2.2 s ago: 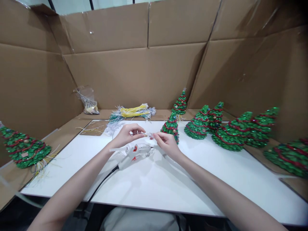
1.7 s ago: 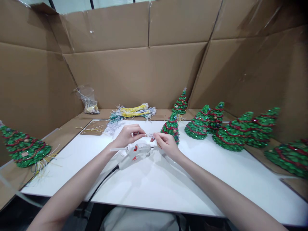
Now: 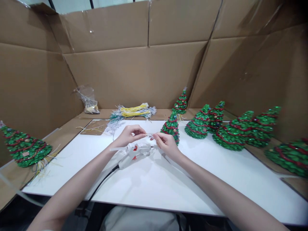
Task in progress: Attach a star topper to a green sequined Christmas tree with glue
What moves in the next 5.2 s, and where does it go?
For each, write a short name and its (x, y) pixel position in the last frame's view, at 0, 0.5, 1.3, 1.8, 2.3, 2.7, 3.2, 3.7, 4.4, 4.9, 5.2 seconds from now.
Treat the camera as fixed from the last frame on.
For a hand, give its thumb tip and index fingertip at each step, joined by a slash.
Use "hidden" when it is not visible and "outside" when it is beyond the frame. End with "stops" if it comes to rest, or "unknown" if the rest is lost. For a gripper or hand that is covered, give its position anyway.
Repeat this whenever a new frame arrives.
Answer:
clear star topper with blue and white wires: (152, 137) (151, 137) (166, 127) (204, 113) (225, 108) (220, 109) (214, 112) (198, 116) (188, 119) (182, 118) (149, 120)
white hot glue gun: (135, 151) (135, 151) (135, 151) (135, 152) (123, 150) (96, 145) (95, 146) (90, 151) stops
left hand: (147, 136)/(145, 136) (147, 136)/(146, 138) (128, 128)/(130, 126) (130, 159)/(125, 162) (120, 158)/(110, 163) (97, 154)/(86, 160) (92, 158)/(88, 153) (91, 166)/(84, 174) (126, 153)/(126, 150) (154, 156)/(150, 162) (155, 138)/(151, 147)
right hand: (153, 135)/(152, 142) (152, 136)/(151, 142) (169, 126)/(166, 131) (210, 113)/(199, 122) (236, 108)/(214, 113) (229, 110)/(210, 114) (220, 111)/(205, 116) (205, 115)/(198, 126) (193, 119)/(188, 130) (190, 116)/(183, 125) (186, 114)/(180, 114)

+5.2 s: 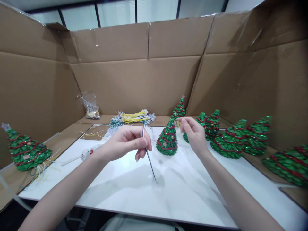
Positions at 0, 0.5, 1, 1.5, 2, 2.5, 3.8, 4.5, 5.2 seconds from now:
clear star topper with blue and white wires: (146, 125) (137, 108) (133, 86) (133, 83) (132, 84) (132, 86) (133, 86) (134, 88) (133, 89)
green sequined Christmas tree: (167, 139) (166, 141) (157, 153) stops
left hand: (151, 141)/(147, 150) (146, 110)/(147, 117) (147, 85)/(147, 95) (148, 81)/(148, 92) (148, 83)/(148, 93) (149, 87)/(148, 96) (148, 87)/(148, 95) (150, 88)/(149, 97) (149, 90)/(149, 99)
right hand: (182, 121)/(176, 121) (167, 132)/(168, 130) (163, 141)/(157, 134) (157, 126)/(156, 128) (160, 123)/(160, 127) (159, 125)/(161, 128) (161, 123)/(163, 128) (160, 125)/(161, 129) (160, 126)/(161, 128)

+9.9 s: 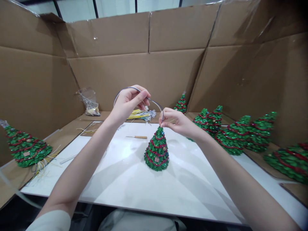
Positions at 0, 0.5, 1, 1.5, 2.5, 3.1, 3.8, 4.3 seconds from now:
clear star topper with blue and white wires: (133, 88) (134, 88) (127, 134) (125, 136) (127, 138) stops
left hand: (150, 90)/(149, 98) (151, 90)/(150, 98) (165, 113)/(164, 114) (164, 122)/(164, 123) (161, 122)/(162, 127) (163, 122)/(163, 125) (160, 126)/(159, 128) (163, 125)/(159, 130)
right hand: (159, 123)/(161, 127) (159, 122)/(161, 125) (160, 123)/(160, 125) (159, 137)/(157, 129) (156, 139)/(156, 135) stops

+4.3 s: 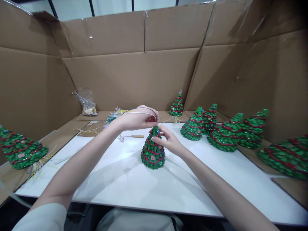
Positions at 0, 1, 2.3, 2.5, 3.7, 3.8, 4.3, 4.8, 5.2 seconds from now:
clear star topper with blue and white wires: (121, 139) (125, 137) (123, 140) (122, 144) (128, 127) (128, 127) (130, 127) (127, 148) (127, 147)
green sequined Christmas tree: (153, 150) (153, 151) (153, 153) (153, 155) (153, 158) (153, 158) (154, 157) (153, 155) (154, 153)
left hand: (158, 123)/(153, 129) (156, 122)/(156, 126) (161, 138)/(160, 141) (162, 144)/(160, 153) (164, 164)/(157, 166) (164, 157)/(159, 164) (160, 152)/(166, 157) (175, 136)/(181, 139) (171, 132)/(171, 124)
right hand: (152, 138)/(151, 133) (148, 143)/(148, 136) (150, 154)/(149, 143) (150, 158)/(148, 148) (148, 165)/(146, 153) (149, 162)/(147, 152) (150, 159)/(150, 155) (150, 154)/(147, 139) (152, 145)/(151, 136)

